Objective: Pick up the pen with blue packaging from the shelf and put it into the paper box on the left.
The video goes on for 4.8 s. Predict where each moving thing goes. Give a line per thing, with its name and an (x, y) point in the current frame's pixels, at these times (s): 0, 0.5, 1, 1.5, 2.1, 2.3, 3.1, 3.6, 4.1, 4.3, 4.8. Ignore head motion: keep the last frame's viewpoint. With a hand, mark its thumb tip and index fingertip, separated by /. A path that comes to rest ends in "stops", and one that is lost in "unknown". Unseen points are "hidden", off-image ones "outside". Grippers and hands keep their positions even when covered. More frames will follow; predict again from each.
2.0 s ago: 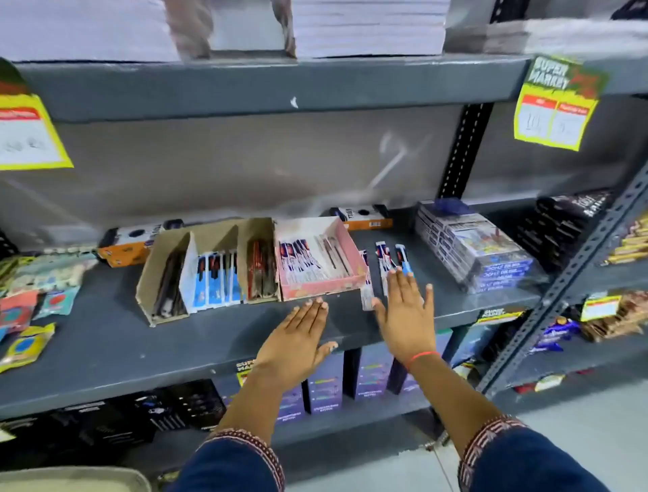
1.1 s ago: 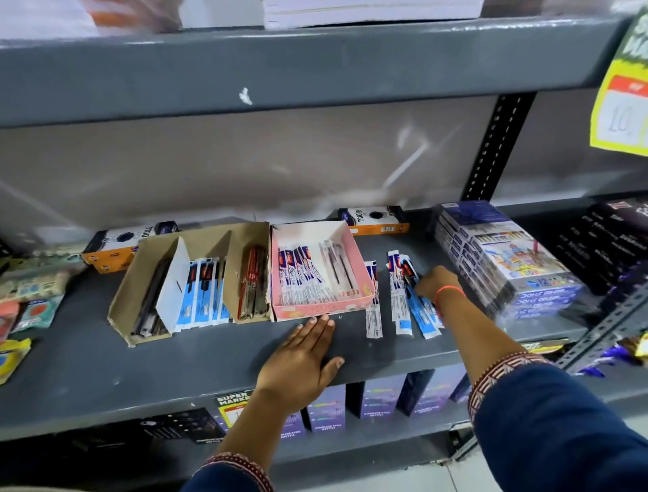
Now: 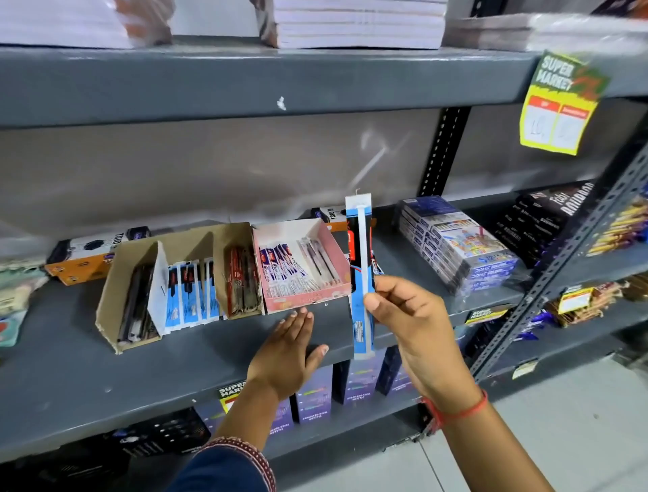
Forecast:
pen in blue packaging: (360, 276) (280, 306) (182, 300) (186, 288) (209, 290) (209, 290) (209, 290) (209, 290) (209, 290) hidden hidden
pen in blue packaging: (390, 289) (390, 289) (390, 289) (390, 289) (390, 289) (391, 284) (392, 264) (315, 286) (256, 302) (209, 302) (177, 279)
left hand: (328, 346)/(310, 306) (285, 354)/(269, 316) (182, 366)/(174, 370) (182, 366)/(177, 366) (188, 364)/(174, 369) (235, 355)/(221, 364) (274, 360)/(260, 314) (278, 353)/(261, 316) (247, 370)/(240, 324) (197, 371)/(192, 329) (196, 359)/(192, 366)
right hand: (359, 297)/(355, 288) (284, 314)/(279, 295) (192, 291)/(186, 276) (195, 280)/(198, 270) (298, 243)/(303, 236) (373, 272)/(384, 265) (399, 280)/(395, 284) (317, 320)/(322, 318) (262, 329)/(265, 319) (228, 320)/(218, 309) (179, 295)/(177, 292)

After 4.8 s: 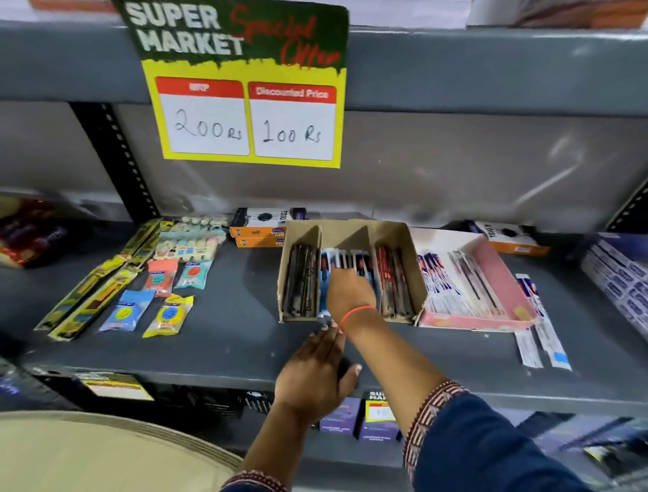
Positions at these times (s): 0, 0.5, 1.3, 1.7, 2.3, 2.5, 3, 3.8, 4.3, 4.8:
pen in blue packaging: (341, 268) (358, 269) (359, 282) stops
pen in blue packaging: hidden hidden hidden (546, 345) (553, 323) (551, 321) (573, 310) (529, 323) (419, 310) (342, 287)
pen in white packaging: (542, 320) (542, 320) (546, 311) (552, 310) (549, 322) stops
left hand: (354, 353)/(336, 354) (356, 363)/(339, 336) (474, 377)/(455, 332) (504, 390)/(458, 332) (505, 389)/(459, 329) (487, 378)/(462, 330) (477, 373)/(461, 330) (490, 380)/(460, 333) (395, 368)/(374, 346) (324, 350)/(312, 349)
right hand: (345, 284)/(338, 280) (360, 287)/(358, 277) (559, 343)/(570, 342) (546, 344)/(546, 345) (573, 332)/(571, 328) (566, 333)/(571, 334) (587, 331)/(586, 334) (527, 361)/(543, 360) (417, 342)/(434, 334) (340, 328)/(325, 308)

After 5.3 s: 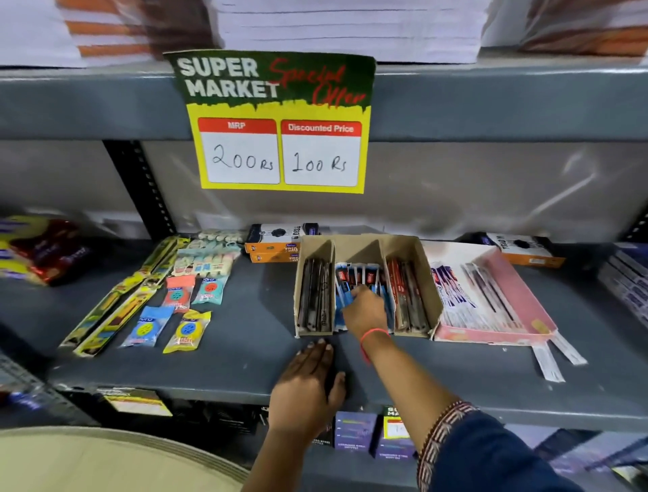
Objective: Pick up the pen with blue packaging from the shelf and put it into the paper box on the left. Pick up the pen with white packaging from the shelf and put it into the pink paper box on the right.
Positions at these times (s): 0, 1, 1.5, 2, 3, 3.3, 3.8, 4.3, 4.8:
pen in white packaging: (565, 346) (551, 329) (545, 322) (551, 316) (598, 303) (588, 310) (530, 268) (467, 291) (472, 297)
left hand: (339, 377)/(328, 364) (463, 381)/(442, 341) (493, 385)/(481, 343) (495, 386)/(483, 342) (524, 405)/(481, 344) (527, 406)/(481, 343) (472, 377)/(456, 337) (473, 365)/(449, 378) (471, 377)/(458, 337)
right hand: (360, 308)/(351, 302) (563, 325)/(545, 305) (560, 333)/(560, 333) (568, 339)/(569, 344) (583, 342)/(599, 340) (564, 342)/(580, 339) (515, 303)/(533, 295) (477, 299)/(471, 300) (576, 359)/(588, 348)

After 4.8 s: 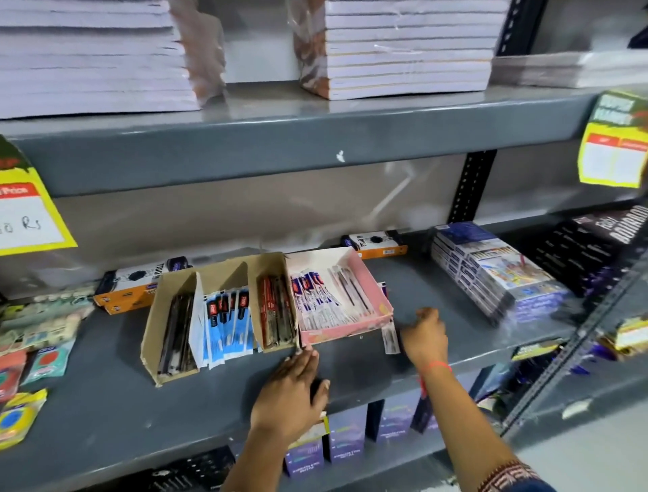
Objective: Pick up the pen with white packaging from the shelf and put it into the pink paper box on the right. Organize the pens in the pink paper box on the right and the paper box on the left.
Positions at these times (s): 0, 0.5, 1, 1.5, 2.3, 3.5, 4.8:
pen in white packaging: (388, 325) (394, 305) (386, 279) (334, 287) (333, 297) (344, 292) (339, 287)
left hand: (327, 372)/(317, 338) (327, 370)/(317, 337) (328, 371)/(316, 337) (325, 370)/(314, 335) (327, 379)/(319, 354) (328, 386)/(321, 368) (327, 385)/(319, 365)
right hand: (408, 330)/(418, 317) (390, 329)/(395, 332) (375, 324)/(390, 326) (343, 303)/(346, 295) (355, 295)/(354, 293) (362, 289)/(359, 286) (322, 300)/(327, 281)

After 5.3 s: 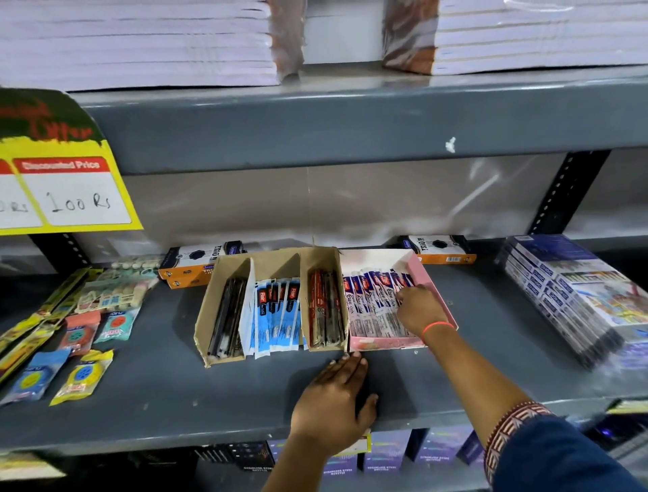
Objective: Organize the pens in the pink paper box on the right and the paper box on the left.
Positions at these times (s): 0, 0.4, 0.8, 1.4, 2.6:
pen in blue packaging: (262, 317) (262, 317) (262, 317) (264, 306) (276, 302)
left hand: (376, 407)/(369, 382) (349, 400)/(342, 379) (247, 408)/(239, 393) (250, 412)/(246, 390) (249, 413)/(246, 394)
right hand: (408, 305)/(400, 302) (368, 301)/(348, 284) (267, 356)/(256, 320) (264, 330)/(284, 305) (260, 327)/(287, 304)

